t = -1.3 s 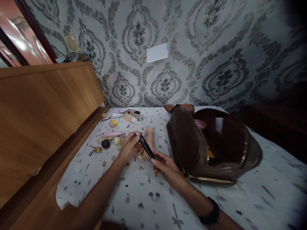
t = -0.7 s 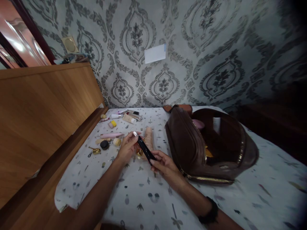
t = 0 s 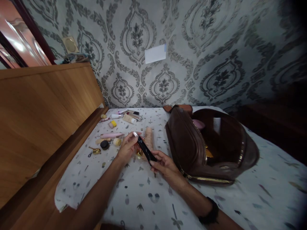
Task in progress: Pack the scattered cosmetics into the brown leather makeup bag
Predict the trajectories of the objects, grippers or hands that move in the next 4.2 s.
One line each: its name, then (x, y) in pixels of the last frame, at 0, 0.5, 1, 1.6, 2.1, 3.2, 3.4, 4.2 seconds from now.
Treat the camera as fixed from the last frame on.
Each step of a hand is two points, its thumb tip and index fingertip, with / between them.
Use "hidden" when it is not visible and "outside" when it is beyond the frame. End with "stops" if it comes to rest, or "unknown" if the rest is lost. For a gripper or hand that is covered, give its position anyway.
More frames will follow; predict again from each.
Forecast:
black cosmetic tube with silver cap: (145, 149) (145, 150) (145, 149) (145, 150) (143, 150) (170, 129) (182, 125) (228, 119)
left hand: (139, 137)/(140, 134) (139, 137)/(141, 134) (139, 138)/(141, 134) (138, 138)/(141, 134) (138, 135)/(138, 133) (161, 115)/(156, 118) (173, 110)/(165, 114) (233, 105)/(221, 110)
right hand: (149, 161)/(149, 154) (149, 162)/(149, 155) (149, 162)/(149, 156) (149, 162)/(149, 157) (152, 161)/(151, 156) (158, 158)/(153, 153) stops

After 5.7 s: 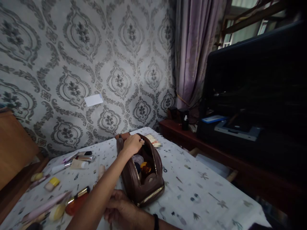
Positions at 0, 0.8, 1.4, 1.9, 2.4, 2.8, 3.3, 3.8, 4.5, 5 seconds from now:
beige foundation bottle: (82, 154) (82, 154) (82, 154) (82, 154) (82, 154) (82, 154) (82, 154) hidden hidden (90, 165)
black foundation cap: (88, 153) (88, 153) (88, 153) (88, 153) (88, 153) (88, 153) (88, 153) (88, 153) (89, 155) (84, 159)
left hand: (142, 141)/(141, 144) (123, 143)/(126, 142) (85, 186)/(87, 185) (87, 190)/(89, 192) (84, 192)/(84, 192) (72, 184)/(73, 186) (76, 167)/(82, 161) (86, 158)/(86, 155) (86, 154)/(91, 152) (92, 162)/(87, 158)
right hand: (101, 205)/(98, 203) (104, 204)/(98, 200) (101, 205)/(100, 203) (97, 207)/(98, 206) (95, 200)/(95, 184) (97, 197)/(92, 189) (98, 196)/(92, 190) stops

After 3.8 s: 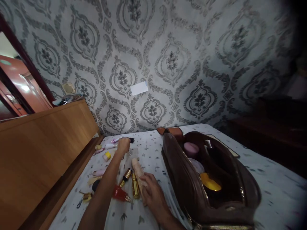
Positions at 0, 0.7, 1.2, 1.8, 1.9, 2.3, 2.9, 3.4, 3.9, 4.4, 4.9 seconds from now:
beige foundation bottle: hidden hidden (134, 153) (140, 177) (141, 176) (143, 176) (141, 179) (140, 176) (141, 178) (143, 179) (143, 180)
black foundation cap: (132, 140) (132, 142) (130, 147) (133, 162) (118, 160) (120, 165) (123, 166) (127, 169) (130, 170) (134, 172) (135, 173)
left hand: (130, 145)/(130, 142) (130, 141)/(134, 141) (138, 152)/(133, 146) (136, 161)/(136, 160) (118, 158)/(123, 159) (116, 163)/(122, 163) (119, 164)/(123, 167) (128, 170)/(126, 165) (135, 172)/(132, 162) (139, 174)/(135, 163) (140, 176)/(136, 164)

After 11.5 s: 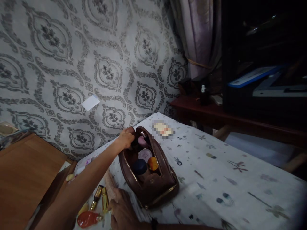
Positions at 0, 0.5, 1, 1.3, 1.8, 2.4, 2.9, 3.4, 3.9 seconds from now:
black and gold lipstick: (97, 196) (97, 196) hidden hidden hidden (98, 195) (90, 192) (93, 190) (93, 190)
left hand: (130, 147)/(132, 142) (130, 132)/(130, 132) (111, 148)/(113, 147) (111, 175)/(112, 168) (99, 187)/(104, 186) (91, 194)/(93, 190) (72, 204)/(78, 193) (77, 206)/(86, 200) (82, 204)/(91, 200)

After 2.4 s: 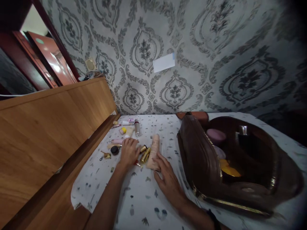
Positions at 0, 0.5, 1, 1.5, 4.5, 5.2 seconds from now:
red teardrop bottle: (130, 158) (130, 158) (130, 158) (133, 160) (156, 160) (157, 164)
black and gold lipstick: (142, 149) (134, 143) stops
left hand: (139, 146)/(139, 144) (123, 142)/(127, 138) (126, 146)/(132, 147) (130, 147)/(136, 149) (157, 145)/(156, 152) (157, 146)/(156, 153)
right hand: (158, 171)/(153, 159) (156, 172)/(150, 164) (155, 173)/(150, 172) (153, 173)/(149, 173) unknown

